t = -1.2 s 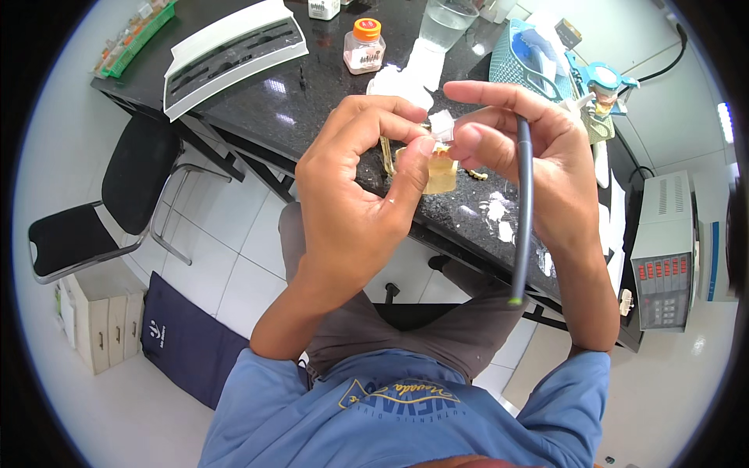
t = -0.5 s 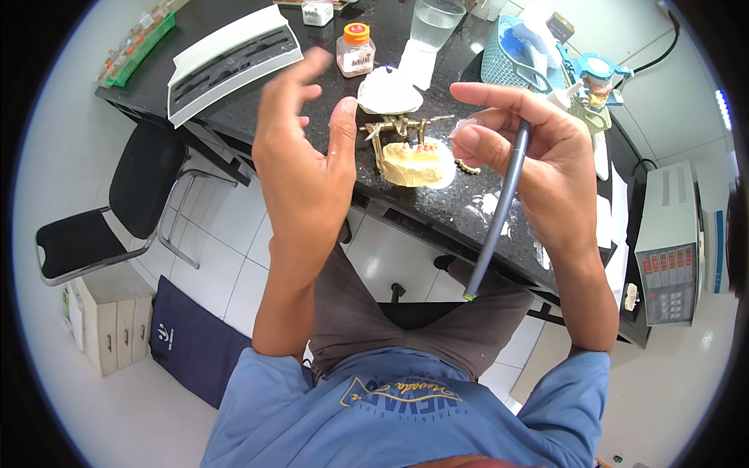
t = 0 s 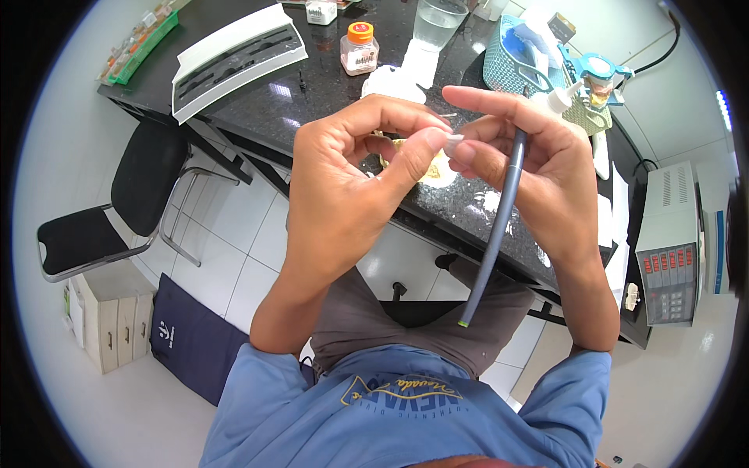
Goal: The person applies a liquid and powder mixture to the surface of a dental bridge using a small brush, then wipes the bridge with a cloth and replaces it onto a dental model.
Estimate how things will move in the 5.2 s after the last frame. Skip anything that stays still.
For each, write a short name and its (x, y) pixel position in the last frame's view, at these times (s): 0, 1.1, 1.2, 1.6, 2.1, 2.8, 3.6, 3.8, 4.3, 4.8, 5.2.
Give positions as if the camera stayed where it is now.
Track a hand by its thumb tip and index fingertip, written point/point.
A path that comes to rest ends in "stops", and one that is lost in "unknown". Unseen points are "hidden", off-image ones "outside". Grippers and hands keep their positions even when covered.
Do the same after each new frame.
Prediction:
gray brush with green end: (504, 211) (506, 226) (519, 222) (534, 208) (502, 210) (506, 201) (508, 184) (492, 170) (472, 173) (456, 172) (506, 158)
small white tissue piece: (453, 142) (462, 171) (468, 166) (480, 141) (449, 141) (450, 146) (452, 135) (433, 133) (431, 149) (429, 145) hidden
tiny white tissue scrap: hidden hidden hidden hidden hidden hidden (334, 126) (316, 128) (275, 133) stops
left hand: (442, 140)/(439, 133) (453, 159)/(450, 154) (446, 146)/(443, 144) (324, 89)/(319, 85) (441, 159)/(432, 140) (413, 153)/(407, 143) (330, 122)/(332, 122) (327, 137)/(314, 115) (430, 210)/(419, 160) (440, 217)/(422, 160) (434, 210)/(428, 160)
right hand: (458, 149)/(451, 97) (469, 167)/(463, 108) (473, 161)/(466, 101) (490, 139)/(481, 108) (460, 142)/(454, 104) (462, 140)/(459, 97) (464, 125)/(458, 87) (439, 122)/(431, 91) (430, 135)/(422, 104) (427, 134)/(415, 112) (435, 84)/(422, 82)

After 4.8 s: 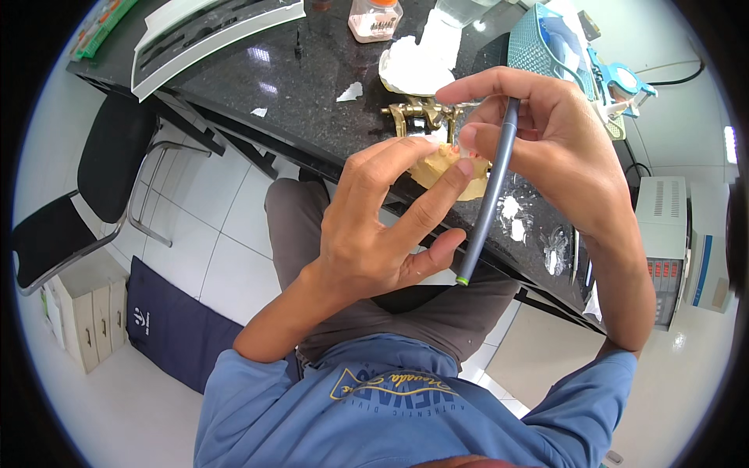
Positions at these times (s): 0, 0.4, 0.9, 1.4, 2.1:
gray brush with green end: (495, 185) (570, 194) (547, 209) (574, 203) (565, 236)
left hand: (467, 232)/(456, 165) (459, 223)/(463, 166) (459, 223)/(460, 168) (460, 223)/(461, 164) (451, 190)/(441, 124)
right hand: (467, 135)/(449, 102) (506, 83)/(475, 71) (486, 112)/(457, 106) (505, 106)/(465, 106) (525, 187)/(531, 166)

